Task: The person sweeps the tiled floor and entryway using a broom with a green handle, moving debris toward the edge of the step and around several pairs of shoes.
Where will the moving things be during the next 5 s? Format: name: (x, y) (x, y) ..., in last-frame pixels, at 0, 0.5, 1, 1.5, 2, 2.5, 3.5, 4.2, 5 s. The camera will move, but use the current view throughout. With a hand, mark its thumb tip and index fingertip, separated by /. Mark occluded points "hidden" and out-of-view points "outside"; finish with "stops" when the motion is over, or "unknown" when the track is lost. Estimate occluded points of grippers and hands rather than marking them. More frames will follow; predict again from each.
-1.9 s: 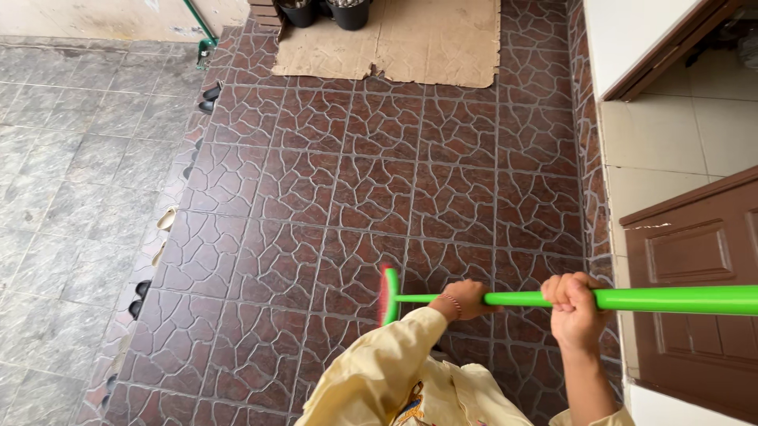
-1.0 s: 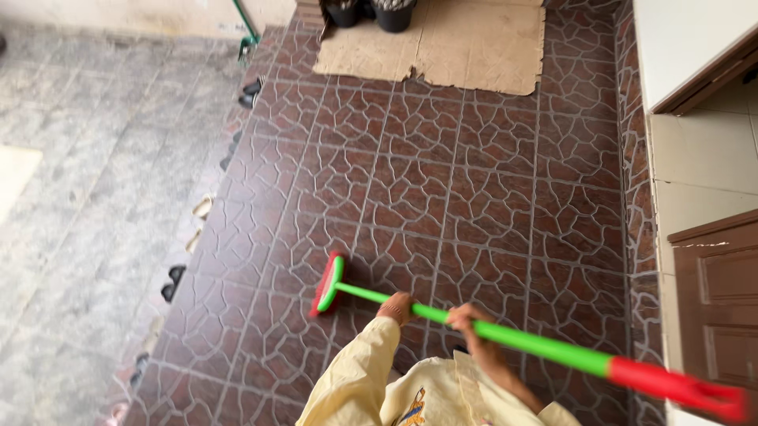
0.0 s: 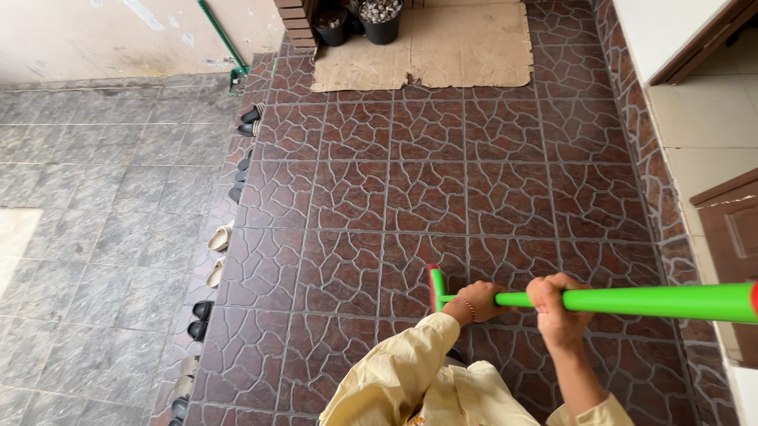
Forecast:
green and red broom: (516, 299) (425, 313) (523, 278) (503, 276) (380, 299) (386, 280) (348, 291) (396, 267) (416, 264)
left hand: (512, 311)/(508, 298) (410, 312)/(407, 306) (493, 288)/(472, 281) (495, 287)/(489, 278) (376, 302)/(374, 295) (377, 293)/(372, 284) (354, 300)/(353, 293) (387, 282)/(381, 274) (418, 277)/(414, 267)
right hand: (545, 286)/(546, 300) (443, 317)/(440, 321) (584, 262)/(578, 284) (532, 260)/(530, 279) (389, 290)/(388, 299) (405, 263)/(407, 283) (348, 283)/(349, 291) (411, 246)/(411, 263) (428, 238)/(430, 258)

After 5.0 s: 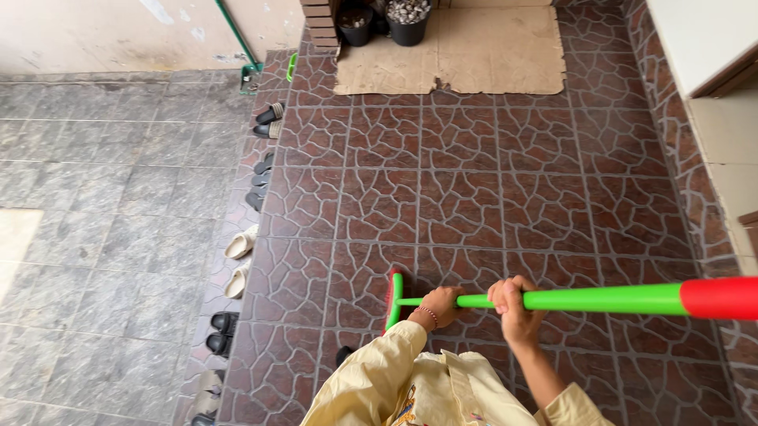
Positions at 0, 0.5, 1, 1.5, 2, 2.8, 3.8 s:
green and red broom: (478, 302) (380, 310) (377, 297) (385, 307) (321, 316) (446, 308) (304, 317)
left hand: (470, 310)/(464, 299) (377, 314)/(376, 303) (370, 308)/(365, 299) (397, 317)/(398, 306) (328, 318)/(329, 308) (443, 323)/(438, 311) (312, 326)/(310, 317)
right hand: (510, 284)/(510, 304) (392, 300)/(388, 311) (393, 284)/(393, 302) (386, 293)/(387, 308) (314, 314)/(317, 322) (467, 288)/(469, 310) (304, 314)/(304, 320)

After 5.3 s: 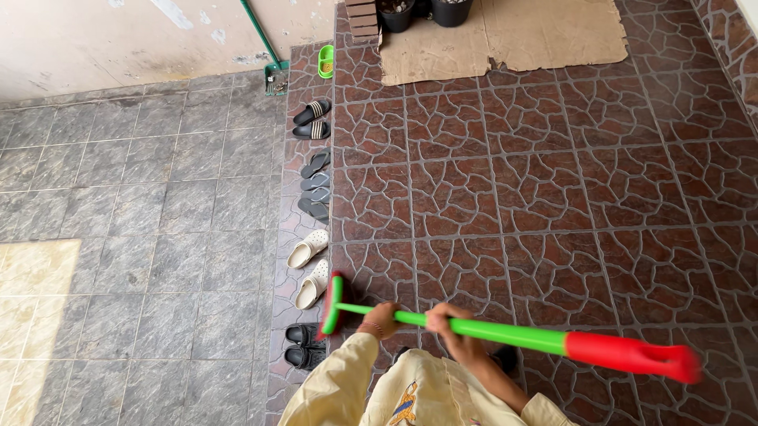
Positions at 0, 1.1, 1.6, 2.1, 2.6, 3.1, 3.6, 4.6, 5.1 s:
green and red broom: (415, 319) (552, 287) (652, 284) (732, 259) outside outside outside outside outside
left hand: (408, 324)/(402, 315) (513, 299)/(498, 294) (593, 294)/(574, 286) (655, 269)/(632, 260) outside/(737, 258) outside outside outside outside
right hand: (435, 319)/(431, 325) (611, 268)/(608, 284) (740, 263)/(733, 280) outside outside outside outside outside outside

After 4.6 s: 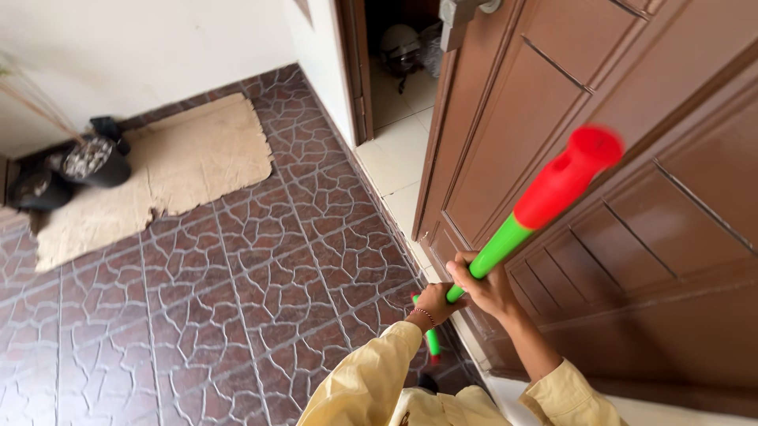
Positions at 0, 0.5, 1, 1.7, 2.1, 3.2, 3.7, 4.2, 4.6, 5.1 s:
green and red broom: (456, 291) (519, 286) (414, 350) (399, 341) (447, 312) (345, 385) (405, 315) (416, 305) (366, 355) (320, 401)
left hand: (467, 305)/(454, 297) (509, 305)/(499, 301) (414, 356)/(407, 352) (394, 357)/(377, 360) (453, 325)/(444, 321) (343, 388)/(338, 383) (401, 332)/(387, 332) (425, 315)/(415, 310) (374, 364)/(366, 360) (329, 405)/(327, 397)
right hand: (451, 265)/(465, 282) (542, 249)/(549, 269) (434, 336)/(437, 349) (420, 314)/(428, 330) (451, 285)/(463, 301) (356, 374)/(356, 385) (420, 285)/(431, 303) (420, 280)/(430, 299) (367, 331)/(377, 347) (316, 389)/(327, 408)

